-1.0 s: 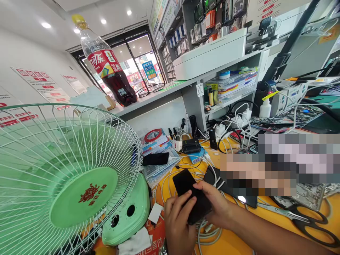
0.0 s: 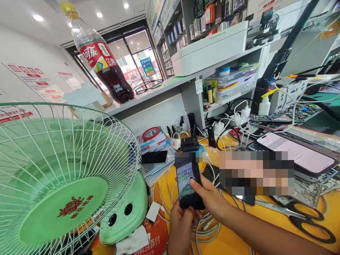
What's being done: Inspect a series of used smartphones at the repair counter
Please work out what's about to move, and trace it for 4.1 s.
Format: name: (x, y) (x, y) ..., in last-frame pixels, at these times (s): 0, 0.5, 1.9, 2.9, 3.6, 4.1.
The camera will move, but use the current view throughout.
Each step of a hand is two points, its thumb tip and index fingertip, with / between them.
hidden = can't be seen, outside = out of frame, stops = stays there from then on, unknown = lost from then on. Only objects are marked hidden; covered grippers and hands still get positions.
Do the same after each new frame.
blue-backed smartphone: (190, 181) (190, 181) (194, 187) (186, 198) stops
left hand: (193, 204)/(193, 206) (194, 204)/(193, 205) (193, 218)/(195, 193) (189, 232)/(179, 194) (190, 226)/(182, 195) (191, 226)/(182, 196)
right hand: (188, 180)/(184, 180) (188, 178)/(186, 182) (185, 188)/(184, 190) (190, 218)/(177, 180) (189, 222)/(175, 182) (188, 222)/(175, 183)

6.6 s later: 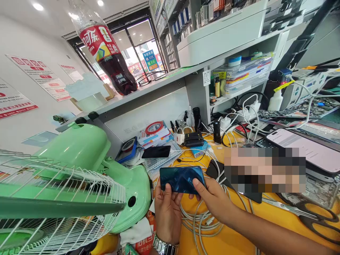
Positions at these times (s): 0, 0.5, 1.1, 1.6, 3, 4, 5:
blue-backed smartphone: (182, 180) (180, 181) (180, 182) (179, 183) (178, 183) (178, 192) (181, 198)
left hand: (170, 182)/(162, 175) (165, 182)/(159, 176) (165, 182)/(158, 175) (161, 184)/(152, 175) (155, 189)/(157, 179) (155, 187)/(156, 181) (170, 191)/(189, 185)
right hand: (193, 178)/(192, 198) (185, 196)/(190, 161) (188, 191)/(189, 168) (195, 175)/(194, 186) (192, 176)/(192, 185) (185, 193)/(194, 199) (188, 204)/(183, 208)

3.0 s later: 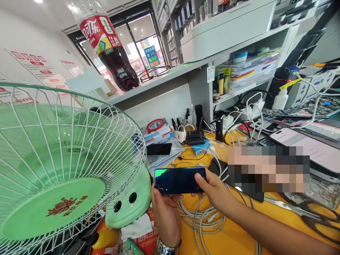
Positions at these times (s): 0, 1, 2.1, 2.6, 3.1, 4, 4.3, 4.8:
blue-backed smartphone: (180, 181) (180, 190) (183, 196) (183, 196) (184, 198) (180, 184) (173, 182) (180, 182)
left hand: (156, 186)/(159, 176) (157, 184)/(158, 178) (172, 188)/(191, 183) (175, 192)/(186, 184) unknown
right hand: (194, 173)/(194, 183) (187, 191)/(196, 197) (191, 202)/(185, 205) (192, 207)/(183, 206) (189, 206)/(180, 217) (196, 182)/(196, 230) (194, 184)/(195, 229) (197, 172)/(190, 195)

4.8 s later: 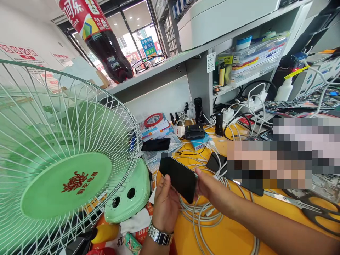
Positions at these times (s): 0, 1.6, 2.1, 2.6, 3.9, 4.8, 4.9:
white smartphone: hidden hidden hidden hidden outside (177, 171) (177, 171)
right hand: (195, 168)/(188, 191) (191, 188)/(185, 182) (191, 188)/(184, 183) (191, 188)/(184, 185) (190, 190)/(182, 186) (185, 182)/(186, 184) (184, 182)/(187, 184)

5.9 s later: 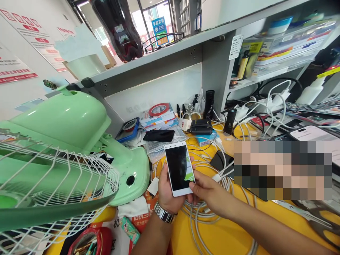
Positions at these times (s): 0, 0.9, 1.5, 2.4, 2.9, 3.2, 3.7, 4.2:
white smartphone: (180, 169) (181, 169) (182, 170) (184, 171) (185, 174) (186, 178) stops
left hand: (169, 162)/(191, 159) (169, 161)/(187, 157) (169, 160)/(188, 157) (169, 162)/(191, 158) (170, 163)/(194, 163) (177, 166)/(183, 158) (180, 165)/(181, 164) (181, 165)/(182, 165)
right hand: (185, 183)/(187, 188) (185, 184)/(188, 188) (186, 184)/(189, 189) (189, 179)/(190, 190) (191, 176)/(193, 192) (188, 179)/(189, 200) (192, 174)/(180, 195) (191, 175)/(185, 199)

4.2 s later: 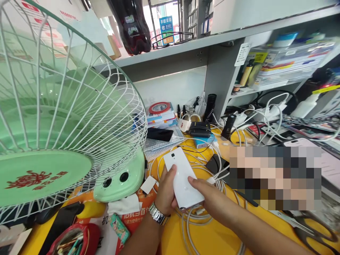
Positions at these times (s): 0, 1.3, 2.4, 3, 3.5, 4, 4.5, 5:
white smartphone: (183, 178) (184, 180) (189, 185) (190, 186) (184, 179) (184, 167) (193, 171) (189, 173)
left hand: (177, 164)/(179, 165) (175, 169)/(187, 164) (182, 170)/(180, 158) (184, 170)/(183, 162) (176, 164)/(174, 162) unknown
right hand: (187, 175)/(179, 199) (182, 184)/(177, 169) (190, 177)/(177, 189) (191, 175)/(179, 194) (191, 182)/(179, 193) (188, 181)/(182, 172) (200, 176)/(200, 189) (189, 182)/(186, 182)

